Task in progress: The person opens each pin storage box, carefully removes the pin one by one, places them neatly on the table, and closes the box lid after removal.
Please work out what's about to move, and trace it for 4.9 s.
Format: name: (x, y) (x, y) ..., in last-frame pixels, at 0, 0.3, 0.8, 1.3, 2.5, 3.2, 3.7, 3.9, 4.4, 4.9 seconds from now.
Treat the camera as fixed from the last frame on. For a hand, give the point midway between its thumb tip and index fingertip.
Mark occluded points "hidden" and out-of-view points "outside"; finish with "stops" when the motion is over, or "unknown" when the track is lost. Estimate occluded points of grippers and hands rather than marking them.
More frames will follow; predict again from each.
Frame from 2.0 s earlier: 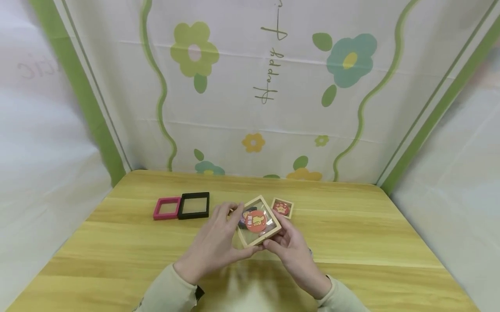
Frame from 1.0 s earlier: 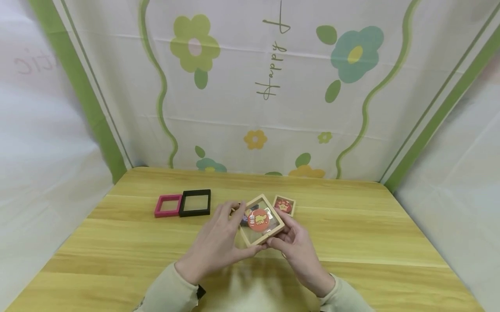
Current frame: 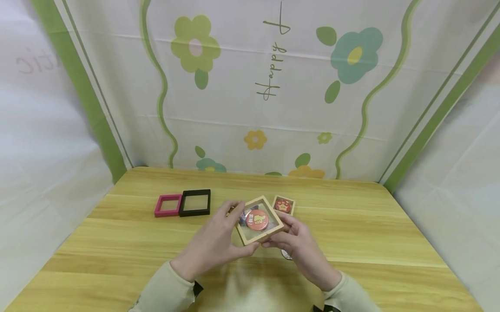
large beige pin display box: (258, 221) (262, 225) (264, 227) (266, 228) (271, 234) (274, 234) (275, 235) (275, 235) (275, 235) (271, 240)
round orange cartoon pin: (257, 220) (263, 225) (264, 226) (266, 226) (272, 240) (274, 243) (275, 243) (276, 244) (276, 245) (270, 250)
left hand: (252, 225) (256, 227) (258, 227) (259, 228) (261, 234) (264, 235) (266, 237) (266, 236) (265, 241) (272, 253)
right hand: (269, 225) (272, 224) (272, 223) (272, 224) (278, 216) (286, 213) (288, 209) (288, 208) (289, 211) (285, 217)

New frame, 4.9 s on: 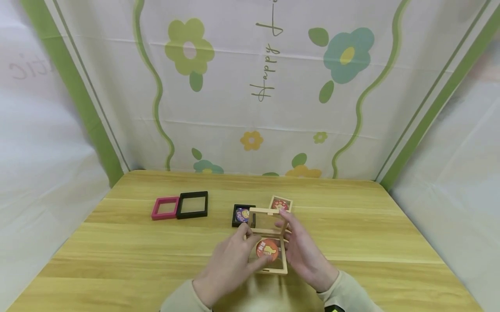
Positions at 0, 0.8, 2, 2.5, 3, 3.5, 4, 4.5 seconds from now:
large beige pin display box: (268, 240) (269, 238) (299, 219) stops
round orange cartoon pin: (267, 250) (268, 246) (260, 222) (261, 239) (266, 244) (267, 244) (269, 248) (270, 248)
left hand: (269, 253) (268, 253) (258, 224) (261, 239) (266, 243) (265, 246) (265, 249) (266, 252)
right hand: (281, 217) (283, 215) (316, 197) stops

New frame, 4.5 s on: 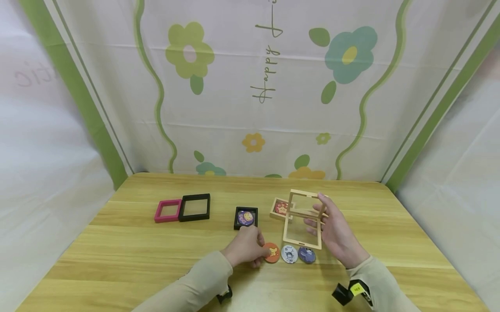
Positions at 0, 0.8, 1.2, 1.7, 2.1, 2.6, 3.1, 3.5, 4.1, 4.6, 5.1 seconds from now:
large beige pin display box: (304, 220) (307, 216) (315, 211) (320, 207) (319, 208) (320, 208) (319, 209) (317, 209) (316, 209) (314, 211) (315, 215)
left hand: (267, 256) (256, 248) (244, 246) (236, 240) (232, 239) (232, 236) (232, 238) (230, 237) (225, 234) (228, 236) (231, 241)
right hand: (321, 199) (324, 196) (327, 192) (332, 189) (330, 190) (330, 190) (329, 189) (326, 191) (325, 192) (321, 198) (320, 207)

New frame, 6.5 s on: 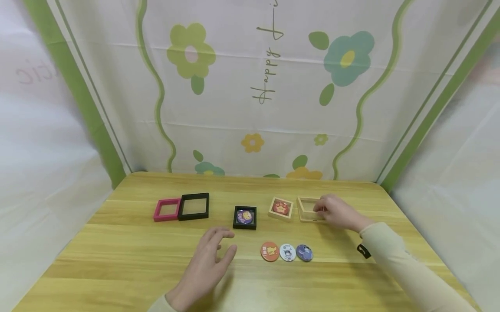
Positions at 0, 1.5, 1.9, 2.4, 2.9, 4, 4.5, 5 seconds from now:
left hand: (236, 245) (237, 248) (236, 249) (236, 249) (236, 250) (242, 224) (242, 205) (249, 213)
right hand: (318, 215) (315, 220) (315, 220) (315, 220) (316, 221) (315, 222) (312, 214) (301, 216)

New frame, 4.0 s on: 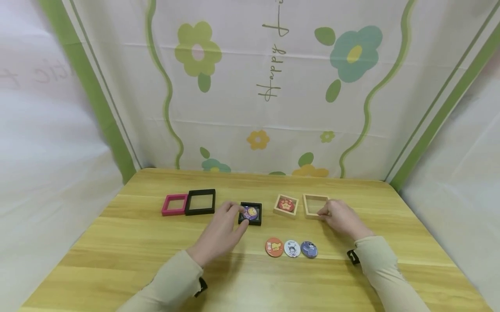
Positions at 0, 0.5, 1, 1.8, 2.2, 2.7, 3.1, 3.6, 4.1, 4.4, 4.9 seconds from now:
small black pin display box: (250, 214) (251, 214) (253, 214) (255, 212) (256, 208) (262, 213) (269, 213) (277, 212) (280, 210) (281, 214) (278, 222)
round purple cartoon pin: (250, 213) (253, 214) hidden hidden (254, 208) (261, 213) (268, 213) (276, 211) (279, 208) hidden hidden
left hand: (246, 219) (247, 201) (254, 209) (255, 211) (254, 206) (263, 212) (269, 211) (268, 203) (273, 207) (280, 210) (282, 216)
right hand: (320, 219) (317, 211) (306, 213) (300, 217) (299, 218) (287, 217) (277, 220) (279, 215) (286, 207) (285, 206) (277, 218)

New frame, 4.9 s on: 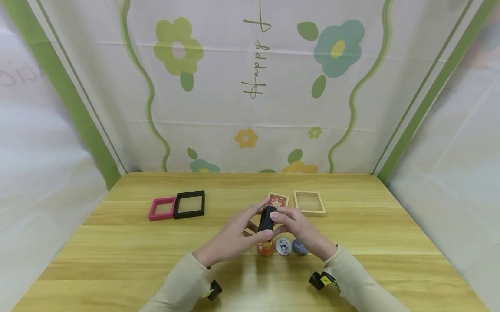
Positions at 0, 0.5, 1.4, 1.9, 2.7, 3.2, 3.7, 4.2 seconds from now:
small black pin display box: (267, 221) (264, 223) (260, 225) (261, 224) (260, 224) (257, 221) stops
left hand: (271, 216) (270, 219) (269, 221) (269, 221) (267, 220) (260, 221) (257, 215) (252, 206)

